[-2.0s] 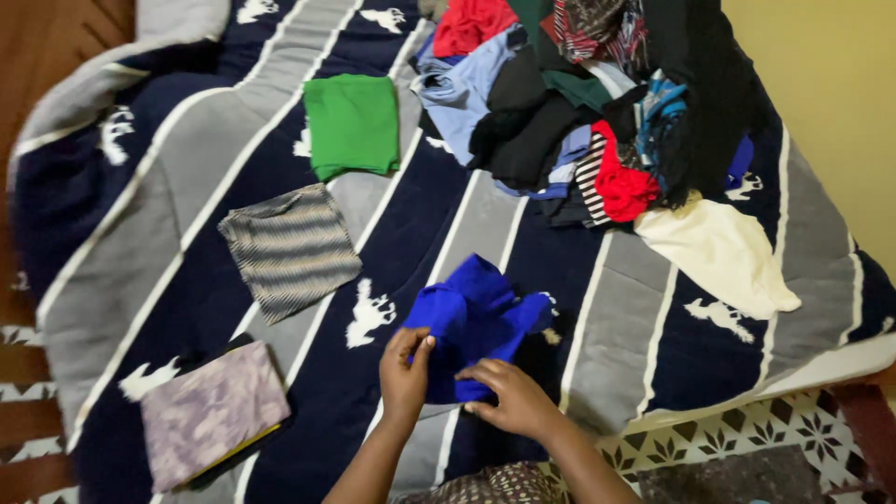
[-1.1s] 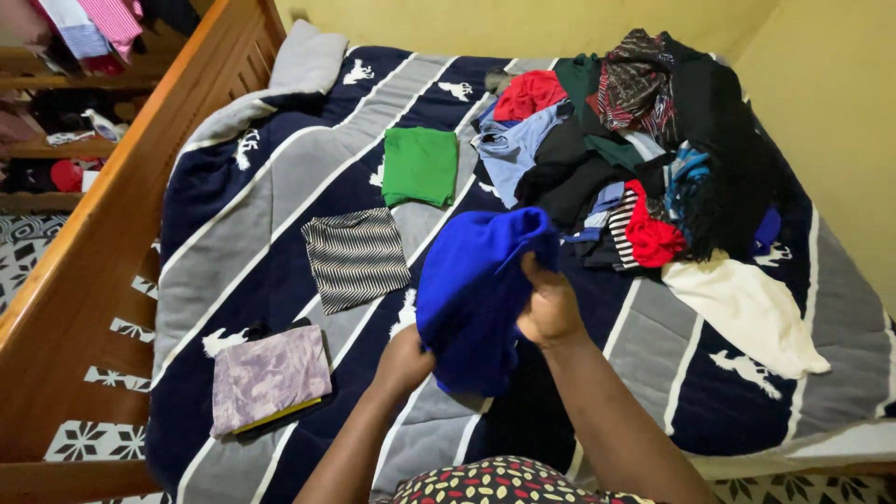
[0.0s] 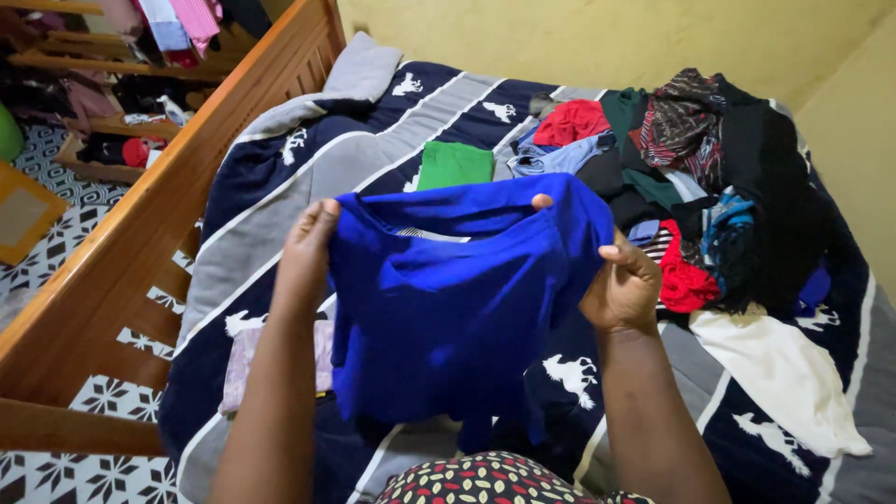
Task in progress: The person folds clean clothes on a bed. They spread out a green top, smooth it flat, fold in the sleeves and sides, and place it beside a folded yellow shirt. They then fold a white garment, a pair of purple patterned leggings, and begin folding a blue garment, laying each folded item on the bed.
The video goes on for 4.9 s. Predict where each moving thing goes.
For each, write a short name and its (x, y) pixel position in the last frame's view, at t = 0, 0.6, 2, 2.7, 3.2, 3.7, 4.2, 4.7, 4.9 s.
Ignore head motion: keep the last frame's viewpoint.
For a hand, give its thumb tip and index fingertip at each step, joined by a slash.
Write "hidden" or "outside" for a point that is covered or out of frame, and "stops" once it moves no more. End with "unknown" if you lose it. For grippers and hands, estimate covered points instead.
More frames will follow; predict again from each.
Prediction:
royal blue dress: (455, 308) (446, 343) (367, 362) (408, 353) (438, 358) (442, 360) (426, 370) stops
left hand: (330, 203)/(344, 205) (459, 297)/(465, 295) (188, 276)/(224, 264) (240, 301)/(250, 288) (392, 412)/(369, 412) (337, 359)/(348, 357) (350, 336)/(373, 338) (401, 316)/(421, 308) (405, 321)/(424, 312)
right hand: (610, 252)/(563, 192) (500, 280)/(474, 252) (511, 311)/(515, 285) (588, 258)/(583, 254) (597, 253)/(562, 245) (620, 255)/(557, 247) (569, 278)/(535, 269) (464, 340)/(462, 318) (458, 339)/(454, 315)

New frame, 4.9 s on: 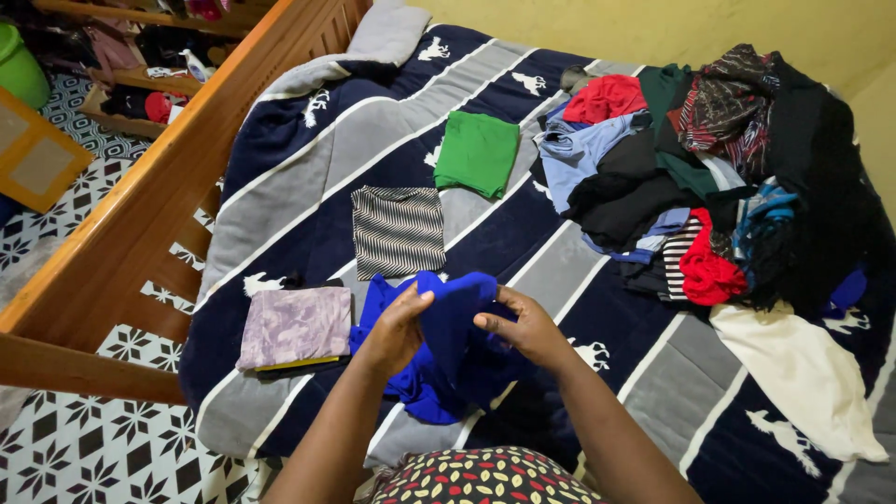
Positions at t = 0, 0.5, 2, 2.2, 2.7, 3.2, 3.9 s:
royal blue dress: (445, 343) (439, 341) (420, 333) (444, 349) (466, 350) (454, 351) (451, 331)
left hand: (426, 295)/(445, 287) (426, 287)/(414, 263) (269, 254)/(281, 248) (452, 297)/(450, 285) (482, 304)/(477, 303) (479, 292)/(482, 293) (359, 304)/(370, 279)
right hand: (478, 316)/(475, 292) (479, 309)/(470, 294) (580, 282)/(586, 258) (531, 286)/(538, 255) (526, 288)/(530, 263) (505, 325)/(507, 298) (651, 259)/(645, 256)

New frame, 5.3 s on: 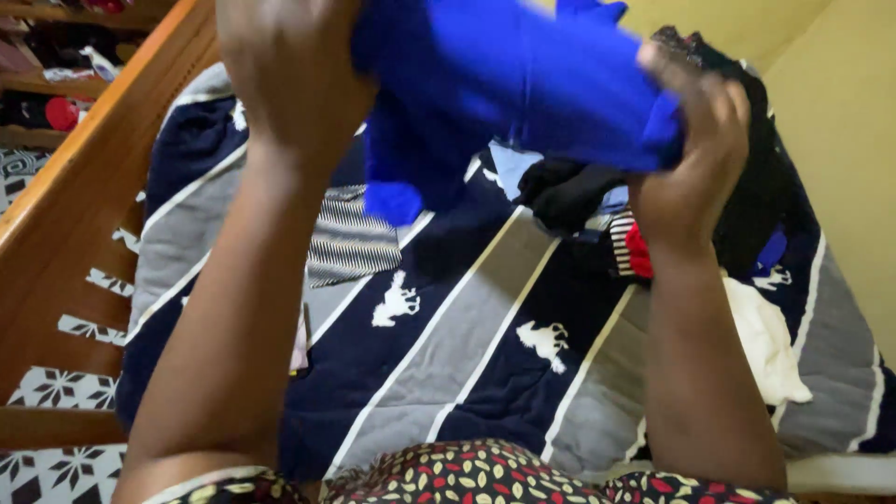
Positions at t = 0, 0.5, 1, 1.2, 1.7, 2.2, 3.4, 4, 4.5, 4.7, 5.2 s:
royal blue dress: (490, 91) (457, 276) (457, 290) (458, 297) (460, 318) (483, 313) (483, 314) (485, 316) (484, 311) (487, 318) (487, 308)
left hand: (351, 34)/outside (398, 387)/(406, 380) (400, 419)/(408, 385) (418, 406)/(405, 383) (409, 322)/(409, 335) (404, 339)/(407, 346) (405, 393)/(404, 402) (422, 337)/(417, 344) (426, 330)/(409, 337) (432, 297)/(421, 304) (406, 304)/(404, 314)
right hand: (617, 123)/(639, 81) (515, 410)/(496, 387) (497, 439)/(487, 402) (480, 409)/(485, 408) (511, 315)/(524, 317) (581, 361)/(595, 362) (536, 437)/(546, 444) (559, 354)/(571, 356) (555, 327)/(574, 312) (534, 305)/(546, 289) (559, 290)/(574, 276)

